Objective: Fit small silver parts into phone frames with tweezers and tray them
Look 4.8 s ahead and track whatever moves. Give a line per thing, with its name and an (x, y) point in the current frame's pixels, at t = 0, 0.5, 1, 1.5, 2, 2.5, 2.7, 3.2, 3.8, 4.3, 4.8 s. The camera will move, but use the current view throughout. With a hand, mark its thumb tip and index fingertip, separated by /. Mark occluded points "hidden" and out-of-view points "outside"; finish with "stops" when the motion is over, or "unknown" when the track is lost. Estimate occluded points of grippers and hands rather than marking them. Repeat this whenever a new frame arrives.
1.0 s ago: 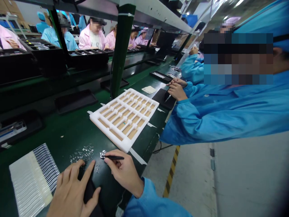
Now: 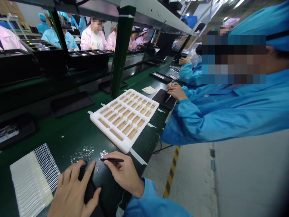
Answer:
black tweezers: (113, 160) (111, 157) (113, 154) (111, 157) (110, 158) (109, 159) (112, 157) (111, 155) (112, 154) (114, 154) (109, 155)
right hand: (105, 160)/(102, 159) (102, 158)/(102, 159) (106, 153)/(104, 153) (105, 157)/(101, 156) (103, 160)/(100, 158) (103, 161)/(99, 160) (103, 159)/(101, 158) (103, 156)/(102, 158) (105, 154)/(103, 152) (105, 154)/(103, 153) (100, 157)/(99, 158)

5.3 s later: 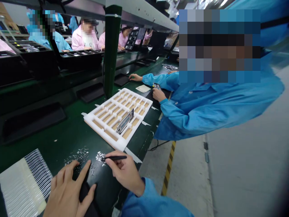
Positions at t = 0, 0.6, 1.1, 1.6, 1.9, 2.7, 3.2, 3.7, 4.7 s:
black tweezers: (115, 158) (119, 165) (111, 164) (118, 161) (116, 162) (111, 163) (118, 161) (117, 163) (120, 159)
left hand: (89, 181)/(89, 162) (90, 183)/(89, 163) (93, 192)/(96, 174) (93, 190)/(97, 173) (93, 191)/(96, 173) (93, 190)/(97, 171) (93, 189)/(97, 172) (93, 190)/(96, 172) (94, 189)/(98, 169)
right hand: (105, 159)/(103, 158) (111, 165)/(108, 165) (102, 169)/(101, 169) (109, 163)/(106, 163) (108, 164)/(105, 163) (103, 166)/(102, 166) (111, 162)/(108, 160) (110, 164)/(106, 163) (113, 160)/(110, 159)

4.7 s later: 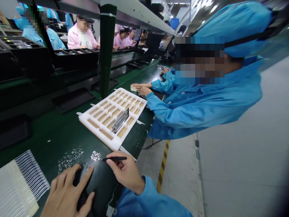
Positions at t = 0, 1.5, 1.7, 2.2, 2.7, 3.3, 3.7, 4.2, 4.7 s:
black tweezers: (115, 159) (109, 169) (110, 168) (111, 162) (113, 164) (110, 164) stops
right hand: (108, 160)/(105, 159) (102, 171)/(98, 171) (103, 171)/(99, 170) (101, 165)/(102, 165) (103, 168)/(102, 166) (101, 166)/(99, 165) stops

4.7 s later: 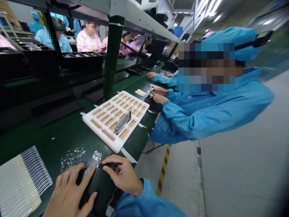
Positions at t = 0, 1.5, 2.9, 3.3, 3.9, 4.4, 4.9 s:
black tweezers: (111, 165) (116, 160) (112, 164) (112, 170) (87, 192) (92, 191) (90, 201)
phone frame with blue strips: (122, 122) (122, 122) hidden outside outside stops
left hand: (91, 188)/(95, 168) (105, 155)/(101, 152) unknown
right hand: (104, 167)/(100, 165) (106, 163)/(104, 162) (104, 165)/(102, 167) (99, 173)/(99, 174) (75, 203)/(72, 204) (81, 199)/(77, 200) (80, 210)/(73, 209)

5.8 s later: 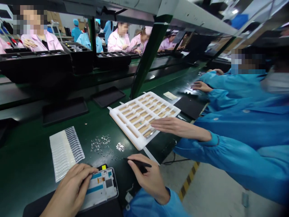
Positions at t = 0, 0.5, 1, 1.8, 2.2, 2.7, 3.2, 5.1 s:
black tweezers: (138, 163) (136, 161) (138, 160) (112, 170) (113, 169) (114, 175) (113, 181) (139, 163)
right hand: (130, 159)/(127, 159) (127, 159)/(125, 160) (126, 159)/(125, 160) (103, 173)/(101, 174) (104, 171)/(101, 172) (105, 176)/(101, 173) (104, 179)/(98, 176) (134, 159)/(125, 162)

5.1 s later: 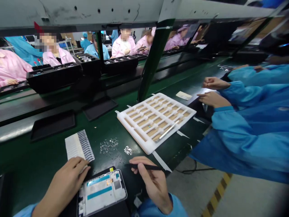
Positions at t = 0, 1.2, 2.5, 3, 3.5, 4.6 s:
black tweezers: (145, 167) (119, 184) (134, 178) (163, 177) (137, 165) (136, 163)
phone frame with blue strips: (102, 192) (106, 191) (105, 190) (80, 158) (54, 124) hidden
left hand: (88, 166)/(88, 165) (94, 196)/(99, 182) (106, 202)/(105, 181) unknown
right hand: (140, 163)/(131, 165) (124, 176)/(115, 178) (126, 173)/(121, 169) (160, 170)/(147, 173) (129, 162)/(126, 160) (122, 159)/(123, 156)

